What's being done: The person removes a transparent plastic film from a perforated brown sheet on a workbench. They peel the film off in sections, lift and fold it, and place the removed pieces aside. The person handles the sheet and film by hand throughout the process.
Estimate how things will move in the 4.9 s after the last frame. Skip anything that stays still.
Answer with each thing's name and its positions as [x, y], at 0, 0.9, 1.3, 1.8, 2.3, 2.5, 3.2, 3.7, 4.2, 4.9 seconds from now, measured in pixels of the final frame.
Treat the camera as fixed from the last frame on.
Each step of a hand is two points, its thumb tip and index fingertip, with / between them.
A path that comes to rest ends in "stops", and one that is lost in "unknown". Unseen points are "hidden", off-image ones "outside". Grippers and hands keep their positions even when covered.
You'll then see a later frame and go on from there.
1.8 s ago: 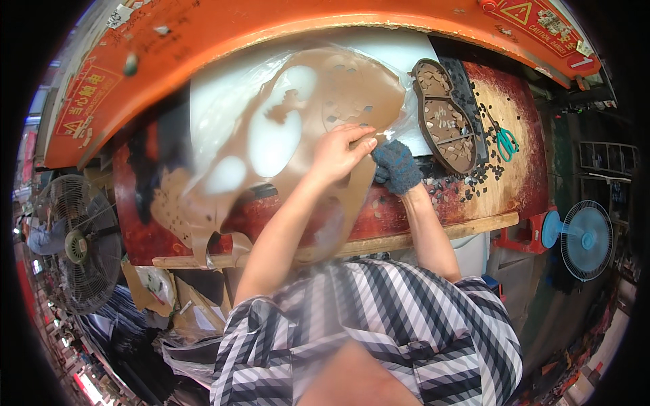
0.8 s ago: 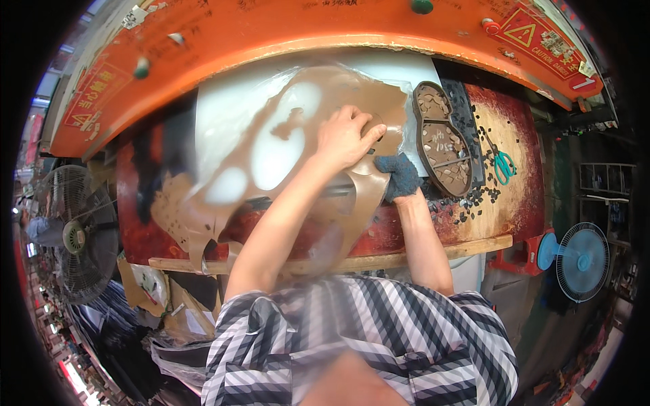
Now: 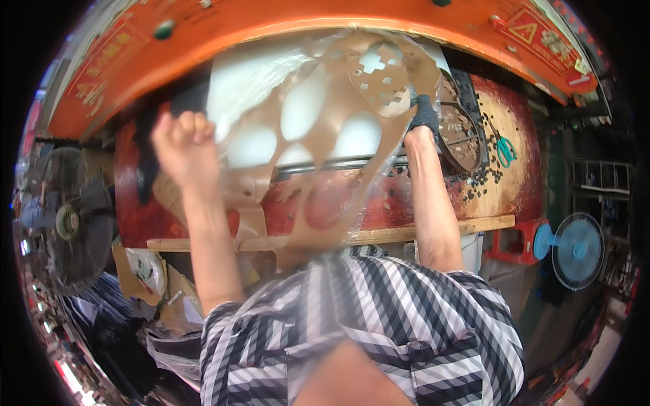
brown cut-out sheet with clear plastic film: [315, 152] [315, 155] [316, 148] [323, 138] [307, 145] [265, 155] [265, 155] [265, 155] [293, 142] [317, 146]
sole-shaped metal cutting die: [457, 127] [457, 127] [457, 127] [457, 127] [457, 127] [457, 127] [457, 127] [457, 127] [435, 105] [480, 150]
perforated brown sole-shaped piece: [382, 79] [364, 105] [500, 238] [405, 120] [361, 117] [362, 90] [210, 171] [177, 168] stops
left hand: [194, 102]/[201, 126] [328, 85]/[334, 77] [335, 83]/[340, 70] [359, 76]/[346, 53] [374, 69]/[371, 68] [352, 154]/[356, 145] [165, 185]/[158, 176] [188, 185]/[169, 175] [255, 175]/[224, 158] [241, 193]/[240, 185]
right hand: [409, 92]/[401, 93] [357, 107]/[374, 90] [429, 211]/[431, 194] [415, 99]/[406, 89] [359, 88]/[365, 82] [368, 77]/[373, 73] [211, 171]/[210, 142] [337, 139]/[359, 113] [421, 116]/[443, 86] [464, 153]/[486, 137]

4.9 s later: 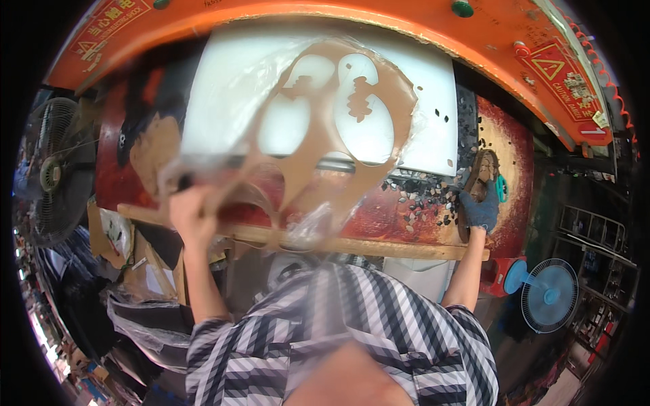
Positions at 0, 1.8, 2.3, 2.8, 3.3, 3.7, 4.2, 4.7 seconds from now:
brown cut-out sheet with clear plastic film: [305, 162] [405, 405] outside outside outside [413, 369] stops
sole-shaped metal cutting die: [479, 188] [487, 275] stops
left hand: [216, 199]/[215, 191] outside/[394, 405] outside outside outside [362, 341]/[358, 339] [352, 357]/[351, 350] [274, 329]/[274, 326]

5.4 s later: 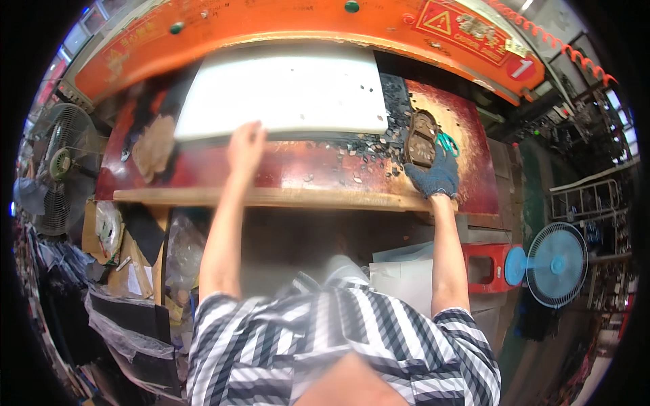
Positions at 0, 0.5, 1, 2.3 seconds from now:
sole-shaped metal cutting die: [421, 140] [419, 139] [419, 139] [432, 132]
left hand: [263, 130]/[258, 121] [315, 92]/[303, 78] [272, 65]/[264, 61] [377, 167]/[383, 173]
right hand: [408, 169]/[441, 145] [364, 90]/[366, 75] [346, 128]/[340, 115] [441, 140]/[430, 134]

